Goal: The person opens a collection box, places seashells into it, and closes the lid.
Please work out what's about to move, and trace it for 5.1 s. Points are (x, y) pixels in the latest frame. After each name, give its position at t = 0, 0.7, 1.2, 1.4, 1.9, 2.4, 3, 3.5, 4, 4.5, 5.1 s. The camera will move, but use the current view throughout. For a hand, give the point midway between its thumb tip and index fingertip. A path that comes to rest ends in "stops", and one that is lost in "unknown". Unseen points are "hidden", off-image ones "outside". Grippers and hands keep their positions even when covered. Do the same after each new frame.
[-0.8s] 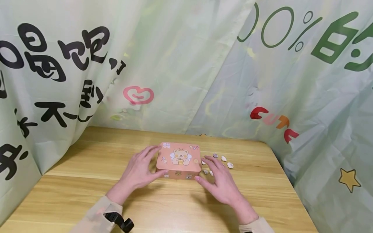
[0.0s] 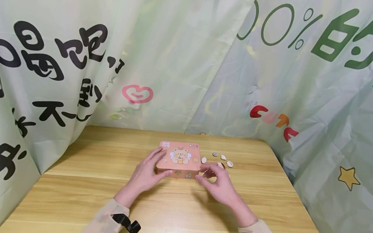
left hand: (172, 161) (173, 163) (173, 163) (173, 163) (173, 163) (173, 163) (171, 161) (169, 156) (169, 155) (169, 152) (169, 150)
right hand: (201, 175) (190, 182) (186, 179) (184, 179) (183, 180) (181, 178) (181, 177) (182, 172) (188, 168) (200, 165) (204, 156)

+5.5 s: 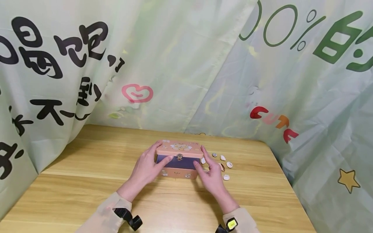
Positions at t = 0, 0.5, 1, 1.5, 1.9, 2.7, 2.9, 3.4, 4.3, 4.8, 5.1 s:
pink tin box with hinged lid: (179, 159) (179, 160) (179, 159) (179, 157) (179, 156) (179, 154) stops
left hand: (169, 148) (167, 147) (167, 144) (167, 140) (167, 137) (169, 135) (169, 133) (168, 130) (169, 131) stops
right hand: (201, 155) (201, 151) (201, 146) (201, 140) (201, 140) (200, 135) (199, 134) (199, 133) (197, 134) stops

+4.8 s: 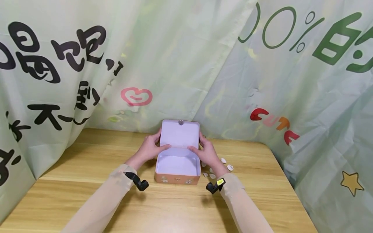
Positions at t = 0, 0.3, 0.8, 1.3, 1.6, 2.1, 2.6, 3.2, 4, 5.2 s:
left hand: (169, 136) (169, 137) (169, 138) (169, 138) (169, 139) (169, 139) (168, 140) (167, 150) (168, 163) (168, 164)
right hand: (197, 138) (196, 139) (195, 140) (195, 140) (195, 140) (196, 141) (200, 141) (205, 149) (214, 162) (228, 171)

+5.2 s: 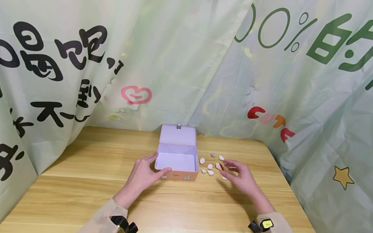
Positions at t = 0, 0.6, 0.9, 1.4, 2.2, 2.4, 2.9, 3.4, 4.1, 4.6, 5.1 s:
white oval seashell: (224, 177) (224, 177) (224, 177) (225, 176) (226, 170) (224, 168) (216, 163) (206, 158) (192, 154) (182, 152) (179, 153)
right hand: (225, 168) (228, 176) (227, 178) (227, 178) (229, 173) (226, 170) (218, 166) (207, 161) (192, 157) (183, 156) (180, 156)

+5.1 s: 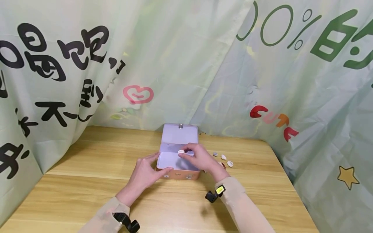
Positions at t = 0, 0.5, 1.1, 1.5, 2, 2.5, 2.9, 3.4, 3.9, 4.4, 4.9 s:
white and brown conch shell: (221, 166) (221, 166) (221, 166) (221, 166) (221, 166) (222, 165) (222, 163) (219, 158) (214, 154) (206, 151) (196, 150)
right hand: (182, 155) (184, 154) (202, 152) (217, 158) (224, 166) (223, 167) (222, 166) (219, 160) (214, 155) (206, 153) (196, 152)

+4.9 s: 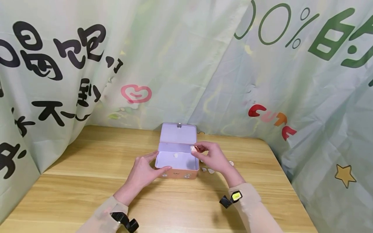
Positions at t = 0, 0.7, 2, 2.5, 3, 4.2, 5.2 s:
white and brown conch shell: (195, 149) (183, 150) (175, 156) hidden hidden hidden hidden
right hand: (195, 152) (183, 153) (175, 159) (179, 155) (193, 152) (205, 159) (204, 158)

